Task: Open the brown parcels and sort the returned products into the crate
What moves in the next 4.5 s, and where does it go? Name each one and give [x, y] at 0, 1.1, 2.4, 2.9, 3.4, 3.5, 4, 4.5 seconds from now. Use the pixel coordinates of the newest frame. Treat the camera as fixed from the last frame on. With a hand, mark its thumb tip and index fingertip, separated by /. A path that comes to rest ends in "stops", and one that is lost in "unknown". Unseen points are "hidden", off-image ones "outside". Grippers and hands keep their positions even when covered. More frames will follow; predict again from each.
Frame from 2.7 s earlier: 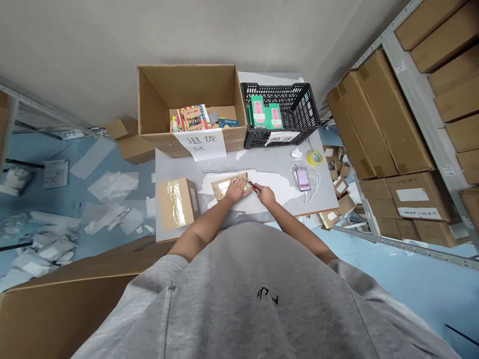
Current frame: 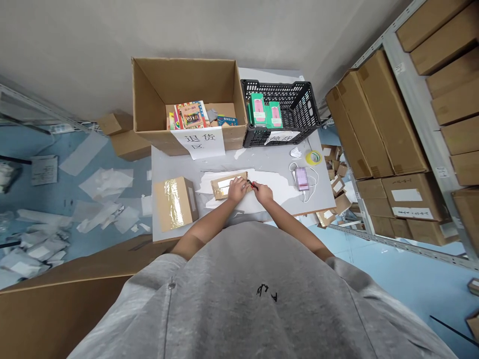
small flat brown cardboard parcel: [230, 185] [230, 184] [233, 174] [234, 182] [235, 186] [236, 185] [235, 182] hidden
red and black utility knife: [254, 186] [254, 187] hidden [263, 185] [263, 185] [263, 185] [262, 184] [264, 180]
left hand: [249, 185]/[249, 186] [242, 193]/[244, 186] [220, 183]/[217, 178] [226, 188]/[220, 182] [228, 200]/[219, 190] [225, 195]/[218, 188] [229, 189]/[218, 186] unknown
right hand: [255, 188]/[254, 184] [257, 188]/[256, 183] [251, 172]/[250, 171] [246, 187]/[249, 181] [253, 188]/[251, 183] [252, 186]/[249, 184] [260, 185]/[260, 182] [263, 181]/[262, 176]

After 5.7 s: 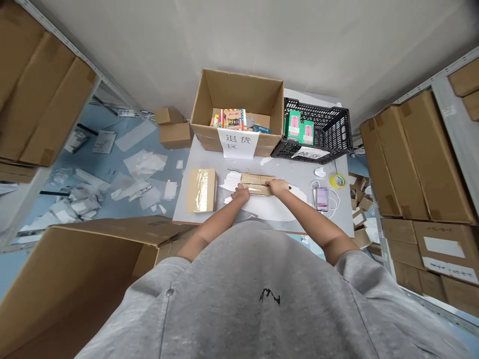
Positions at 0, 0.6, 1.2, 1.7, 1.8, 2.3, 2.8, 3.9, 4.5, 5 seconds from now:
red and black utility knife: [269, 184] [291, 192] [278, 195] [280, 190] [280, 190] [279, 187] [280, 190] [274, 192] stops
left hand: [246, 187]/[242, 188] [248, 188]/[244, 178] [270, 186]/[270, 179] [271, 185]/[268, 178] [269, 183]/[268, 178] [269, 183]/[268, 179] [271, 181]/[269, 179] stops
right hand: [270, 188]/[266, 186] [288, 189]/[286, 189] [275, 190]/[274, 193] [273, 186]/[277, 188] [272, 185]/[277, 188] [272, 184]/[276, 187] [278, 190]/[278, 189] [273, 192]/[278, 187] stops

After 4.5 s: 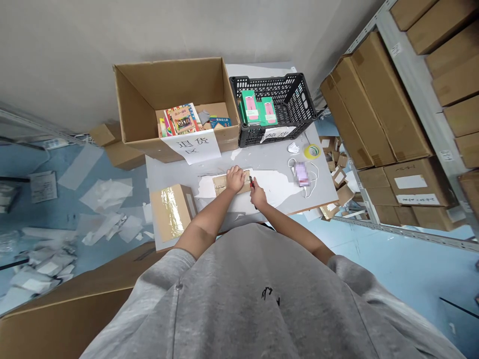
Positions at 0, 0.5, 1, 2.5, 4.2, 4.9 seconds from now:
red and black utility knife: [252, 185] [252, 186] hidden [258, 190] [243, 169] [252, 180]
left hand: [245, 174]/[244, 176] [244, 173]/[244, 176] [242, 171]/[243, 174] [249, 185]/[248, 183] [233, 189]/[211, 189] [238, 179]/[235, 168]

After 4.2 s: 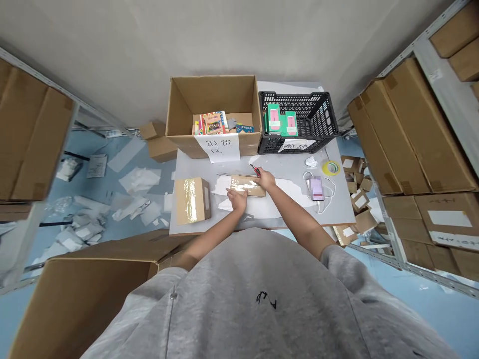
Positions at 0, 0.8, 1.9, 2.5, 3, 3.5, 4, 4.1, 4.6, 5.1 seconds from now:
red and black utility knife: [258, 174] [265, 185] hidden [267, 184] [272, 197] [271, 205] [280, 197] stops
left hand: [246, 190]/[226, 187] [252, 182]/[251, 172] [254, 181]/[254, 177] [259, 190]/[259, 182] [265, 200]/[259, 193] [264, 199]/[261, 193] [255, 203]/[255, 193] [252, 203]/[252, 193] [257, 203]/[255, 194] [245, 204]/[249, 195]
right hand: [254, 181]/[256, 171] [265, 181]/[263, 178] unknown

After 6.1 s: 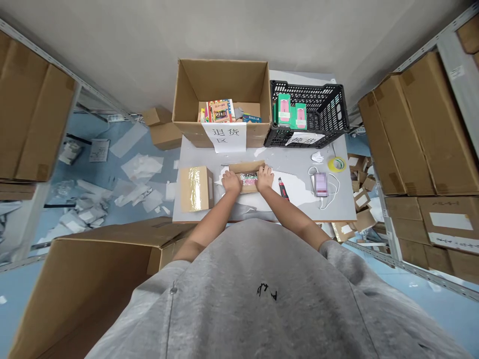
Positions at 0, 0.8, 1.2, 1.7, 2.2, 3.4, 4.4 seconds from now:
bubble-wrapped green and white product box: [249, 181] [249, 181] [249, 181] [249, 181] [249, 181] [253, 179] [240, 165]
left hand: [241, 179]/[234, 174] [229, 175]/[228, 173] [231, 175]/[229, 171] [238, 187]/[235, 176] [241, 183]/[242, 181] [245, 186]/[247, 179] [234, 179]/[231, 166]
right hand: [257, 178]/[259, 170] [273, 173]/[273, 167] [257, 182]/[268, 171] [258, 182]/[263, 171] [258, 186]/[258, 170] [256, 191]/[257, 169] [255, 174]/[258, 166]

